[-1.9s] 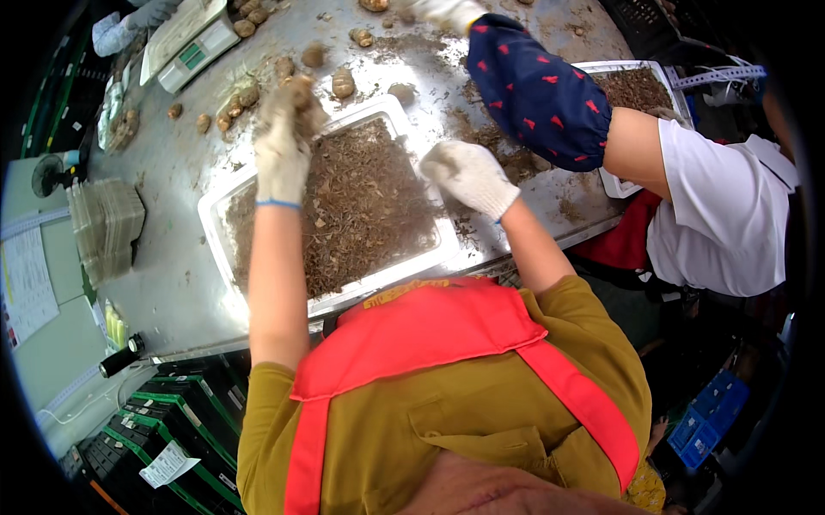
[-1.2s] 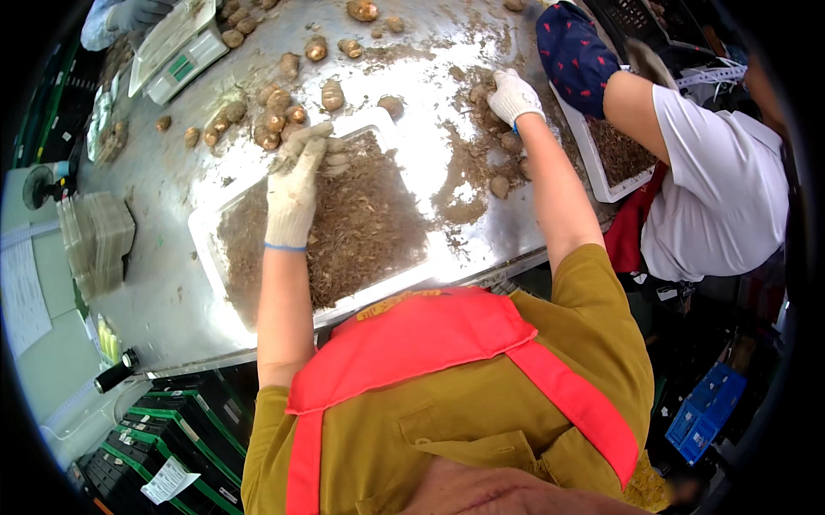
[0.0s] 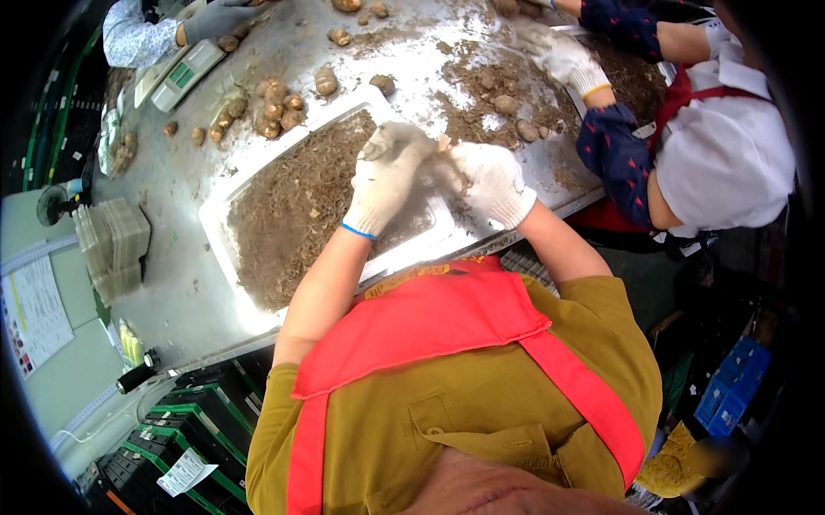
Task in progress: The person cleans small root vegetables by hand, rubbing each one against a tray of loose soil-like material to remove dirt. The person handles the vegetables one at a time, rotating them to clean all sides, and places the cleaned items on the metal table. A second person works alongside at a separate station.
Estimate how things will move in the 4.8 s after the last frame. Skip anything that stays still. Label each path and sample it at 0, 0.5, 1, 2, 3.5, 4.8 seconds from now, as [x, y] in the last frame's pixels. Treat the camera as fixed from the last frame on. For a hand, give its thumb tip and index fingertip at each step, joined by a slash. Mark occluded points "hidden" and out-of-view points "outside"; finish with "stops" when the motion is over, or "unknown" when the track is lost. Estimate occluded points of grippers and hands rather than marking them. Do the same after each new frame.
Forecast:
small brown taro root: [438, 152] [374, 142] [370, 144] [362, 146] [300, 109] [281, 126]
left hand: [426, 142]/[421, 138] [358, 155]/[354, 134] [352, 159]/[347, 140] [349, 156]/[342, 145] [318, 116]/[322, 113] [378, 173]/[368, 141]
right hand: [435, 173]/[448, 177] [398, 162]/[396, 163] [390, 153]/[385, 137] [377, 177]/[379, 171] [386, 160]/[386, 189] [388, 165]/[384, 159]

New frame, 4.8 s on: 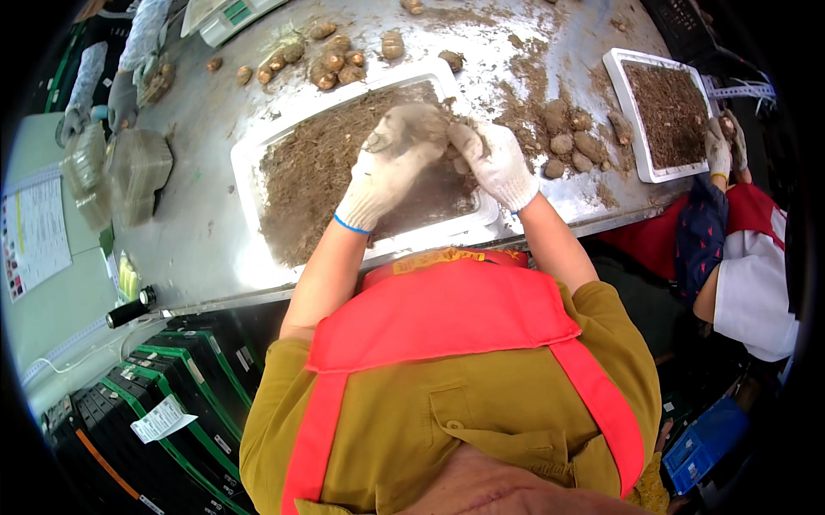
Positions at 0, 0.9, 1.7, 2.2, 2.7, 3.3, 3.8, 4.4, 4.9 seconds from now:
round brown taro root: [436, 129] [410, 122] [421, 128] [414, 128] [414, 129] [409, 126] [399, 127] [417, 119] [422, 122]
left hand: [440, 144]/[433, 111] [420, 144]/[408, 98] [417, 146]/[413, 107] [403, 139]/[403, 104] [398, 136]/[397, 105] [401, 145]/[405, 95] [367, 133]/[400, 101] [410, 140]/[399, 96] [413, 136]/[411, 116]
right hand: [450, 139]/[445, 133] [439, 136]/[428, 120] [428, 145]/[450, 154] [440, 152]/[439, 138] [422, 148]/[422, 112] [449, 131]/[440, 120] [449, 130]/[439, 120] [427, 132]/[420, 101] [428, 112]/[429, 103]

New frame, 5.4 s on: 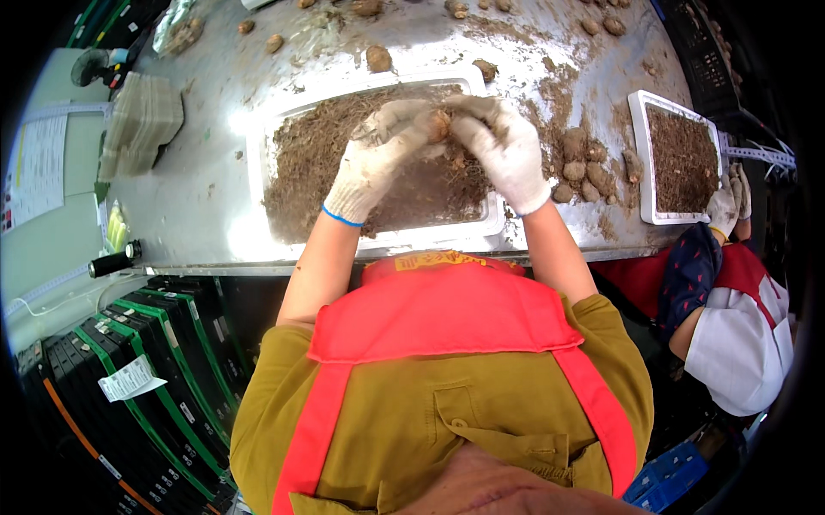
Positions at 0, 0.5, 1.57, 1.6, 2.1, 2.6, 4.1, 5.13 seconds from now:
round brown taro root: [437, 125] [424, 141] [409, 143] [411, 143] [399, 127] [407, 136] [407, 130] [379, 163]
left hand: [425, 131]/[429, 107] [408, 148]/[414, 117] [409, 165]/[411, 132] [408, 166]/[408, 133] [391, 137]/[396, 106] [405, 151]/[411, 112] [366, 102]/[411, 106] [364, 160]/[366, 150]
right hand: [457, 120]/[457, 115] [456, 121]/[465, 119] [444, 134]/[455, 134] [436, 141]/[446, 136] [430, 136]/[450, 136] [439, 128]/[449, 130] [402, 146]/[413, 104] [374, 177]/[365, 149]

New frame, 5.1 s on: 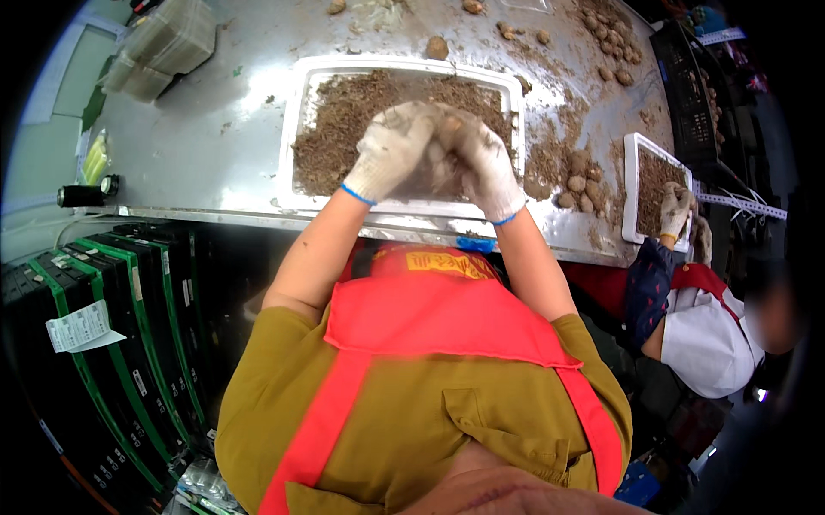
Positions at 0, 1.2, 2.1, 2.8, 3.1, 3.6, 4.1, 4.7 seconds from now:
round brown taro root: [446, 130] [473, 146] [475, 131] [486, 131] [491, 131] [458, 81] [432, 46] hidden
left hand: [429, 125]/[427, 118] [460, 148]/[472, 126] [461, 130]/[470, 118] [466, 133]/[476, 133] [466, 107]/[490, 119] [465, 113]/[474, 115] [432, 17]/[437, 19] [323, 111]/[324, 98]
right hand: [453, 135]/[437, 114] [502, 127]/[463, 130] [493, 137]/[479, 123] [469, 147]/[465, 123] [523, 131]/[500, 114] [489, 123]/[486, 114] [501, 151]/[502, 143] [495, 182]/[508, 174]

